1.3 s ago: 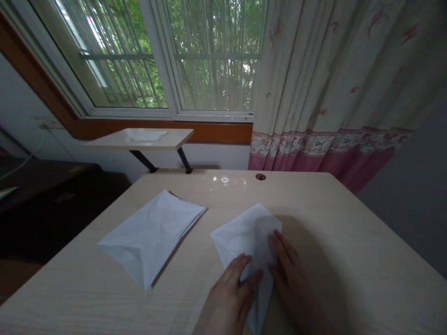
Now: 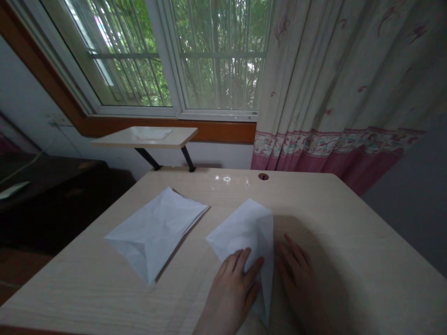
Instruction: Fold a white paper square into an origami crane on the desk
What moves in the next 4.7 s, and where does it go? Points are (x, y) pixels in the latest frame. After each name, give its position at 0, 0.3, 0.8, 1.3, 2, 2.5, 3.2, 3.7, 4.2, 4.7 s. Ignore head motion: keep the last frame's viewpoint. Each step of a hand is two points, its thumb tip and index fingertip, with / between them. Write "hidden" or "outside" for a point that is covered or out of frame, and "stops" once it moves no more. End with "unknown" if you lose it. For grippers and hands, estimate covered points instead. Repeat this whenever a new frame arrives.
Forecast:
left hand: (252, 283)/(264, 260) (251, 280)/(262, 259) (246, 276)/(262, 259) stops
right hand: (284, 262)/(277, 245) (281, 258)/(277, 265) (282, 261)/(274, 262) (287, 273)/(273, 273) (274, 303)/(269, 313) unknown

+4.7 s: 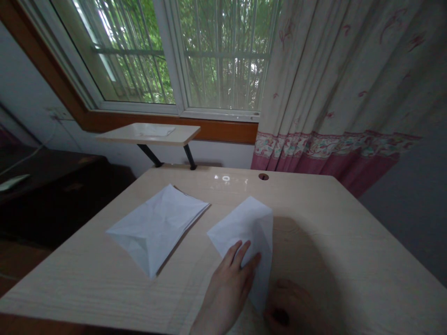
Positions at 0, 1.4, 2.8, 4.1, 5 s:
white origami paper square: (246, 243) (244, 226) (249, 217) (246, 227) (250, 228)
left hand: (244, 273)/(261, 256) (255, 269)/(254, 237) (247, 232)/(245, 233) (234, 219)/(234, 212) (253, 251)/(260, 244)
right hand: (274, 318)/(271, 321) (271, 232)/(258, 229) (268, 249)/(255, 237) (272, 252)/(268, 258) (270, 250)/(268, 257)

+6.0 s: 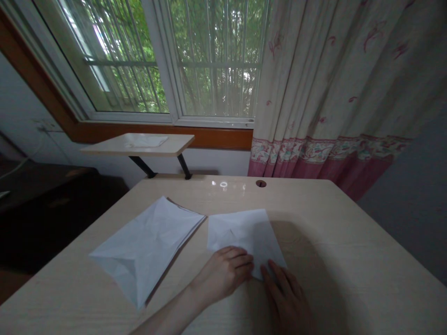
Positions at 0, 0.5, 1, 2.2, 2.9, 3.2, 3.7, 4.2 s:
right hand: (278, 294)/(261, 270) (277, 293)/(261, 269) (276, 290)/(265, 270) (281, 297)/(271, 276) (272, 270)/(267, 277) (264, 272)/(262, 283) (279, 280)/(277, 291) (294, 290)/(294, 299)

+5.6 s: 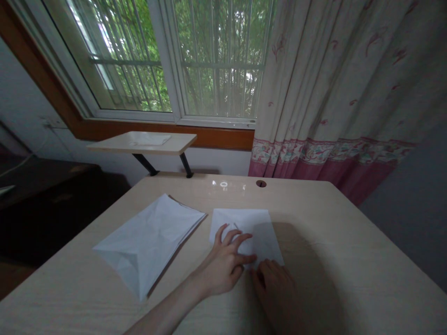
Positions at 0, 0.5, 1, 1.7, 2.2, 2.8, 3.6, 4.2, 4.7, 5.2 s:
left hand: (239, 265)/(260, 262) (233, 264)/(259, 260) (238, 266)/(259, 260) (250, 267)/(258, 260) (246, 266)/(258, 260) (248, 269)/(257, 255) (241, 254)/(250, 239) (245, 266)/(244, 265) (246, 272)/(251, 258) (248, 268)/(246, 248)
right hand: (259, 268)/(259, 280) (254, 264)/(252, 277) (266, 274)/(265, 284) (285, 287)/(286, 295) (294, 293)/(294, 301) (283, 275)/(285, 285) (271, 276)/(264, 256) (277, 276)/(270, 260) (277, 276)/(268, 255) (271, 281)/(265, 258)

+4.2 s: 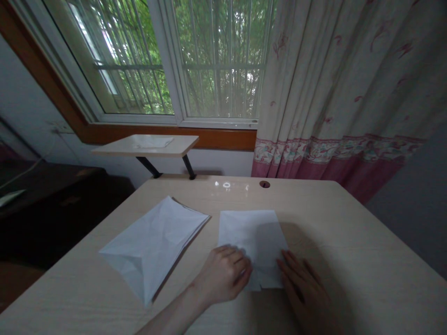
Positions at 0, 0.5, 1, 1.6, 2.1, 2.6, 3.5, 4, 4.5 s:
white origami paper square: (251, 248) (254, 249) (253, 246) (262, 245) (263, 246) (263, 243) (270, 242) (274, 245) (275, 243)
left hand: (250, 270)/(249, 268) (251, 276)/(256, 261) (254, 272)/(251, 250) (240, 246)/(243, 239) (244, 251)/(251, 240) (261, 290)/(261, 255) (242, 259)/(253, 256) (236, 262)/(256, 259) (244, 260)/(254, 257)
right hand: (284, 279)/(276, 262) (284, 280)/(274, 257) (278, 285)/(271, 261) (278, 293)/(265, 276) (283, 279)/(276, 256) (280, 279)/(274, 259) (296, 288)/(281, 270) (291, 301)/(271, 276) (300, 270)/(295, 277)

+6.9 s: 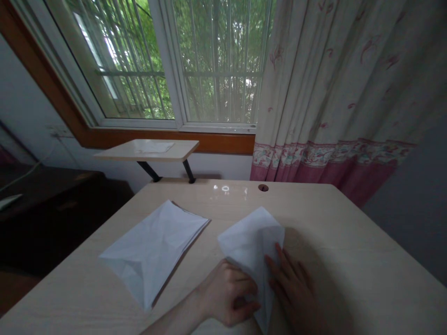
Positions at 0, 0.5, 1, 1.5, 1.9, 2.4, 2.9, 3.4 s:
left hand: (256, 307)/(256, 302) (254, 263)/(264, 246) (256, 260)/(260, 241) (256, 258)/(266, 246) (255, 259)/(266, 244) (254, 260)/(263, 244) (262, 264)/(263, 243) (262, 266)/(262, 243)
right hand: (276, 280)/(267, 260) (276, 280)/(266, 260) (284, 285)/(268, 266) (274, 287)/(266, 267) (278, 294)/(265, 271) (278, 295)/(265, 271) (284, 295)/(272, 277) (286, 271)/(280, 272)

